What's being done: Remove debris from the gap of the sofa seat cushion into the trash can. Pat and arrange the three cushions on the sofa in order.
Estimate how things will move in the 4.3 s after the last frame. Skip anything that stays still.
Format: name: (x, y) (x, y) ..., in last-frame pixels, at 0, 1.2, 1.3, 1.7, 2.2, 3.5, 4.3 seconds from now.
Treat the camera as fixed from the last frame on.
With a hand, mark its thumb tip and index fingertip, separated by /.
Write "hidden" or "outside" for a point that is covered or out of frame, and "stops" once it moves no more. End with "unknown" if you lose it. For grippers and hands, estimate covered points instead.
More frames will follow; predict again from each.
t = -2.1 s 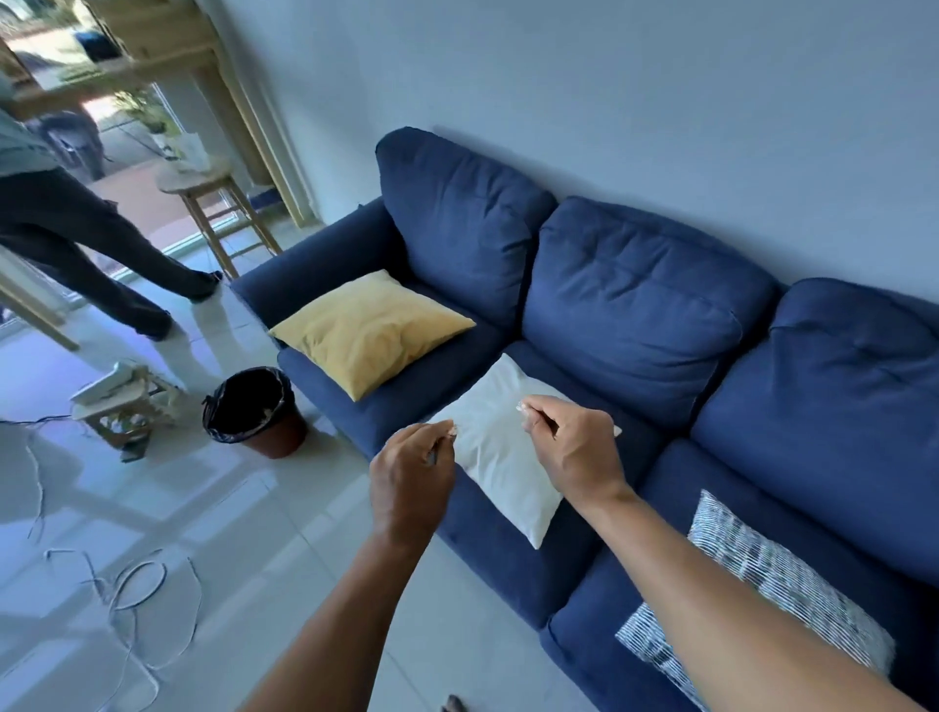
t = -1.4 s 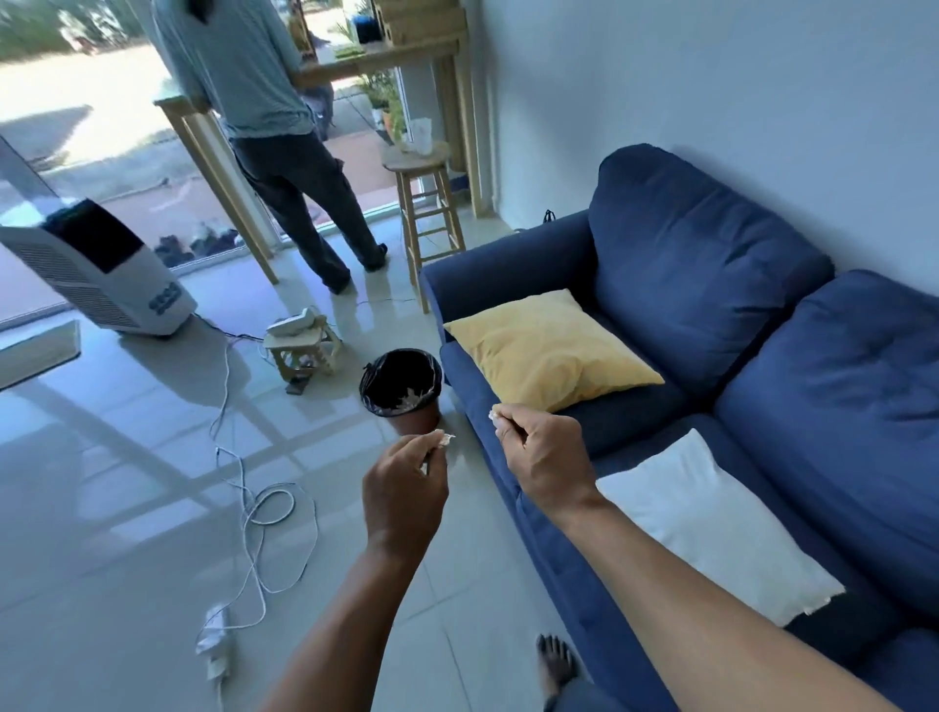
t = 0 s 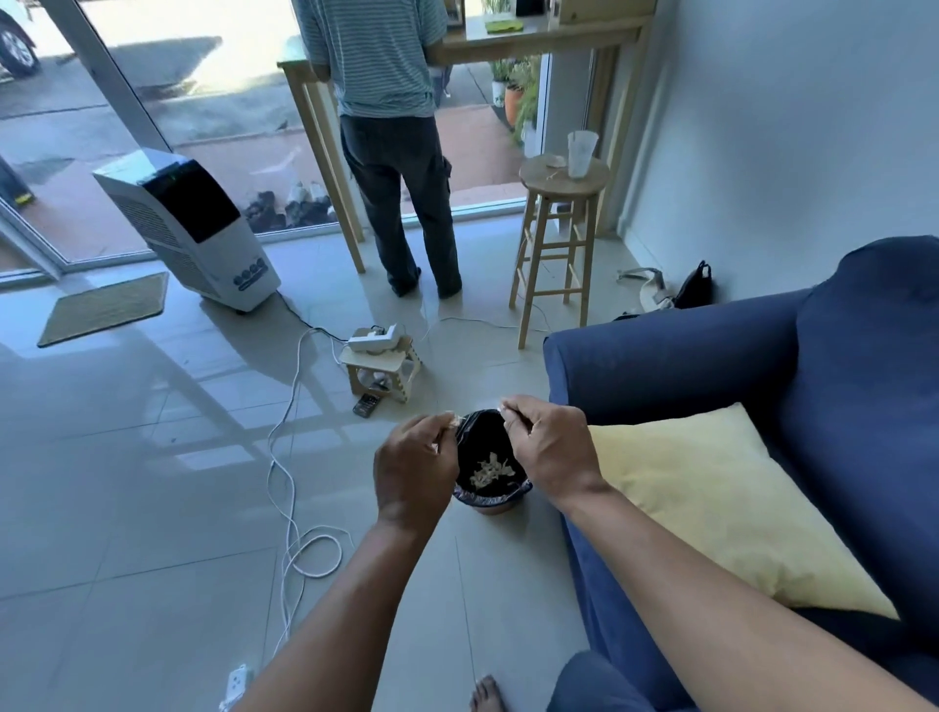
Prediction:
white crumpled debris scrap: (503, 408) (492, 417) (494, 435) (496, 433) (496, 433) hidden hidden
left hand: (452, 428)/(457, 423) (463, 412)/(464, 409) (466, 419)/(469, 420) (476, 427)/(471, 421) (487, 391)/(483, 384) (678, 352)/(695, 321) (801, 412)/(818, 381)
right hand: (508, 406)/(504, 404) (496, 407)/(493, 405) (503, 419)/(500, 415) (518, 410)/(516, 407) (532, 372)/(532, 366) (750, 400)/(809, 405) (882, 475)/outside

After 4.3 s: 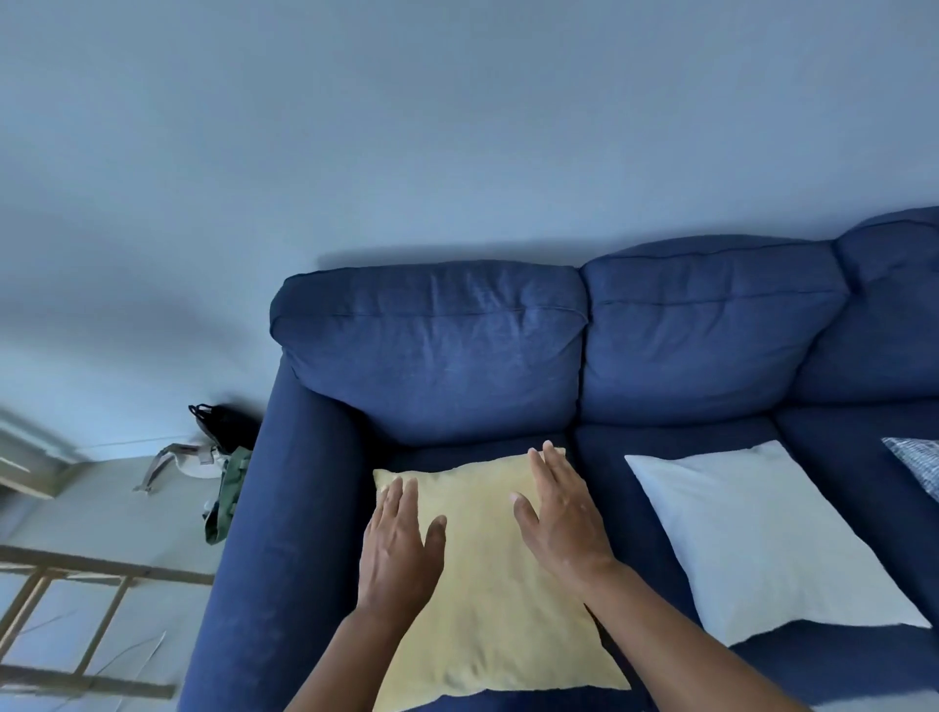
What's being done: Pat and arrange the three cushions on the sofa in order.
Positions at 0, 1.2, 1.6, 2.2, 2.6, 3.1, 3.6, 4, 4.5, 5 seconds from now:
yellow cushion: (484, 580) (484, 580) (480, 569) (466, 447) (460, 416) (456, 410) (456, 414) (444, 414) stops
left hand: (438, 514)/(408, 475) (441, 522)/(418, 508) (415, 494)/(398, 526) (386, 441)/(374, 430) (389, 423)/(373, 412) (366, 342)/(356, 361) (347, 356)/(341, 370) (413, 367)/(408, 355) (618, 441)/(603, 401) (892, 567)/(849, 489)
right hand: (518, 488)/(534, 444) (495, 518)/(523, 493) (494, 494)/(533, 498) (510, 396)/(525, 399) (497, 398)/(516, 392) (512, 325)/(528, 336) (537, 340)/(543, 349) (559, 369)/(572, 373) (722, 469)/(745, 453) outside

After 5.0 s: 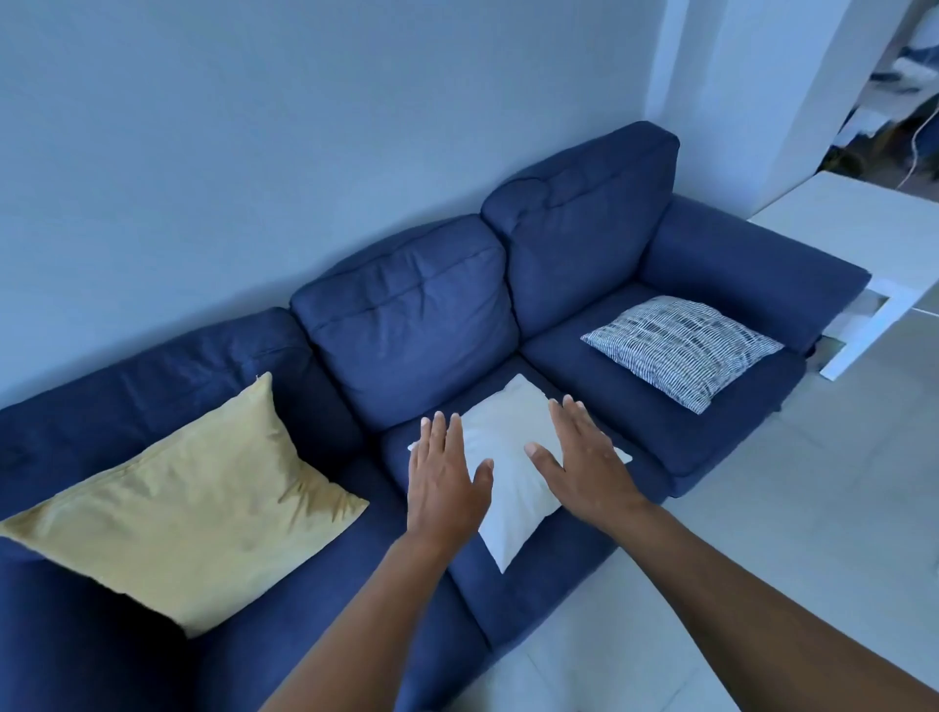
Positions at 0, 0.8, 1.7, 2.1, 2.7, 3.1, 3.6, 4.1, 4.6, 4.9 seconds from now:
white cushion: (512, 462) (512, 462) (512, 462) (512, 462) (498, 413) (460, 355) (455, 364) (453, 368) stops
left hand: (483, 454)/(447, 412) (469, 407)/(433, 385) (483, 433)/(452, 427) (472, 449)/(443, 467) (466, 417)/(453, 426) (431, 366)/(415, 371) (418, 382)/(411, 381) (387, 353)/(383, 356) (438, 341)/(415, 346) (505, 319)/(474, 307)
right hand: (533, 440)/(557, 399) (515, 389)/(522, 357) (517, 407)/(514, 386) (508, 418)/(519, 400) (514, 368)/(523, 369) (493, 326)/(497, 322) (492, 325)/(494, 319) (488, 296)/(489, 292) (521, 291)/(523, 281) (550, 295)/(550, 273)

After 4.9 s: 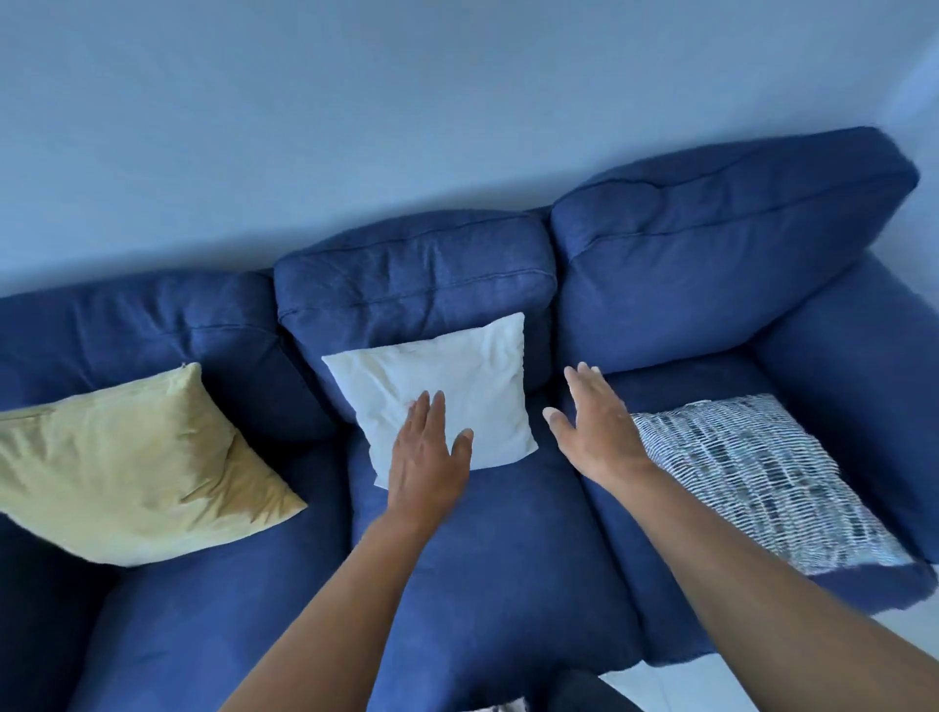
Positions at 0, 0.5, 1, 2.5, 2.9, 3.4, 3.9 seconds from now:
blue and white patterned cushion: (756, 482) (756, 482) (756, 482) (756, 482) (760, 474) (751, 405) (729, 327)
left hand: (463, 429)/(435, 390) (567, 526)/(538, 455) (815, 573)/(778, 482) (767, 452)/(720, 431) (724, 468)/(689, 459) (709, 414)/(691, 409) (697, 358)/(679, 351)
right hand: (553, 409)/(572, 369) (636, 527)/(678, 464) (913, 603)/outside (833, 436)/(832, 408) (785, 456)/(791, 439) (791, 382)/(788, 381) (768, 347)/(777, 335)

